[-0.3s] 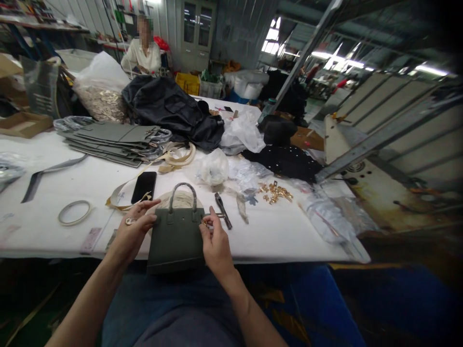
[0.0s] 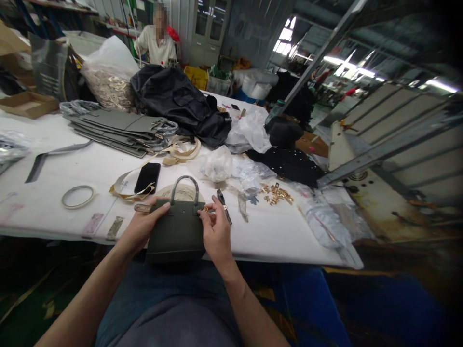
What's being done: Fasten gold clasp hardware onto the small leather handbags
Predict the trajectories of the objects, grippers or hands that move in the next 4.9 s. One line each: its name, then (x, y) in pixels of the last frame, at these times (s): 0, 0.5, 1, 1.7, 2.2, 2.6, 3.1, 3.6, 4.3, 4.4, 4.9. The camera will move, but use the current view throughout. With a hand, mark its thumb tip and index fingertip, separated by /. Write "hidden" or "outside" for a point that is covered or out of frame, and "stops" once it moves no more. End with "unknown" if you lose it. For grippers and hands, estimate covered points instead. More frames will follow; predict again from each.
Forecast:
gold clasp: (200, 212) (190, 210) (186, 213) stops
left hand: (171, 204)/(171, 200) (174, 209)/(174, 205) stops
right hand: (203, 212)/(206, 203) (192, 212)/(188, 203) (189, 215)/(185, 210) (187, 215)/(183, 213) (187, 214)/(183, 215) (185, 215)/(182, 218) (186, 217)/(181, 218) (185, 218)/(182, 217) (186, 214)/(185, 218) stops

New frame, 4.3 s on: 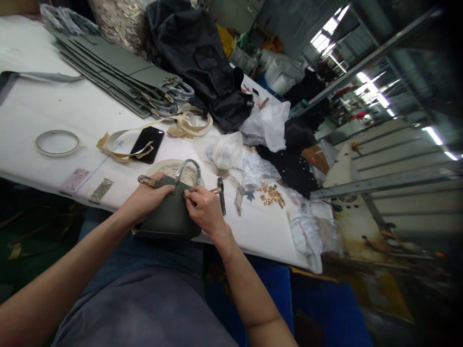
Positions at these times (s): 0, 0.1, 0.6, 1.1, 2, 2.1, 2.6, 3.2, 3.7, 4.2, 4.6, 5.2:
left hand: (176, 186)/(174, 186) (176, 186)/(173, 186) (177, 186)/(174, 185) (177, 189)/(173, 189) (171, 189)/(169, 188) (172, 189)/(170, 187) (172, 190)/(171, 187) (175, 192)/(175, 188) (175, 191)/(174, 187) (178, 192)/(175, 187) (179, 192)/(177, 187) (187, 195)/(176, 188)
right hand: (186, 195)/(183, 198) (186, 196)/(183, 199) (184, 193)/(185, 200) (182, 194)/(185, 201) (185, 197)/(180, 194) (187, 195)/(180, 186) (190, 194)/(180, 195) (190, 198)/(182, 197) (190, 197)/(183, 198) (187, 198)/(186, 196) (188, 196)/(187, 199) (194, 196)/(189, 182)

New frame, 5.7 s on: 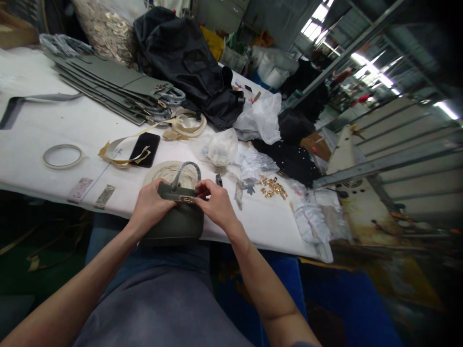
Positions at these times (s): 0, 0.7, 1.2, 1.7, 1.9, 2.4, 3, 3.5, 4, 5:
small green leather handbag panel: (176, 217) (172, 227) (170, 226) (165, 241) (166, 242) (162, 241) (163, 241) (162, 244) (161, 248) (150, 250)
gold clasp: hidden (177, 216) (176, 216) (165, 242) (165, 245) hidden hidden hidden hidden hidden
left hand: (182, 197)/(172, 192) (172, 214)/(159, 208) (166, 226)/(159, 202) (152, 241)/(166, 232) (153, 246)/(165, 234) (142, 262)/(161, 251) (147, 259)/(162, 251) (147, 258)/(163, 249) (146, 261)/(157, 252) (141, 247)/(148, 242)
right hand: (193, 198)/(194, 187) (181, 217)/(183, 208) (183, 217)/(182, 213) (175, 241)/(168, 234) (174, 246)/(169, 238) (177, 258)/(170, 248) (180, 260)/(170, 251) (175, 256)/(168, 249) (175, 259)/(170, 252) (167, 246)/(159, 242)

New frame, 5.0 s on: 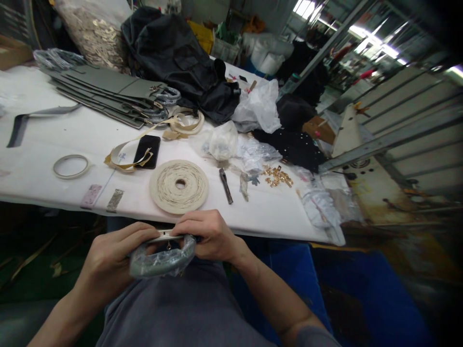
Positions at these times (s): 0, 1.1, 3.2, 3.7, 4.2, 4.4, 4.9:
small green leather handbag panel: (163, 245) (165, 236) (178, 219) (187, 226) (176, 226) (174, 228) (178, 215)
left hand: (155, 243)/(161, 238) (157, 233)/(171, 226) unknown
right hand: (179, 241)/(171, 237) (178, 231)/(170, 228) (184, 218)/(184, 214) (191, 220)/(187, 215) (194, 227)/(186, 200) (198, 220)/(187, 197) (204, 211)/(192, 193)

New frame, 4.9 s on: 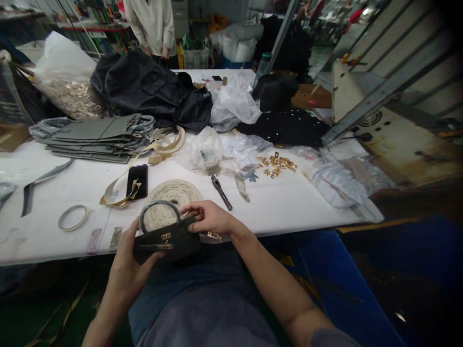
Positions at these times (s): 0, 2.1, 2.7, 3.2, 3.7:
small green leather handbag panel: (168, 244) (187, 210) (199, 223) (178, 229) (177, 233)
gold clasp: (166, 236) hidden (190, 221) (176, 209) (172, 209)
right hand: (192, 233)/(179, 215) (193, 234)/(190, 215) (200, 217)/(199, 207) (197, 203)/(194, 187) (193, 194)/(193, 193)

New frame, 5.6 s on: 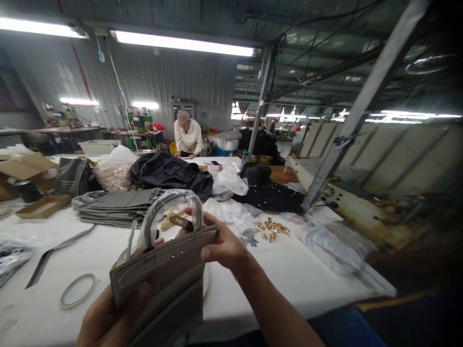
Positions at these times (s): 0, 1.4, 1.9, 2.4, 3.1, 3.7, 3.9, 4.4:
small green leather handbag panel: (165, 289) (181, 293) (190, 291) (188, 294) (190, 290) (186, 294) (185, 297) (185, 298)
right hand: (203, 252)/(186, 213) (193, 258)/(194, 247) (192, 262)/(205, 238) (244, 235)/(242, 233) (209, 217)/(209, 219) (211, 212)/(210, 216) (212, 215)/(210, 215) (213, 216)/(212, 216)

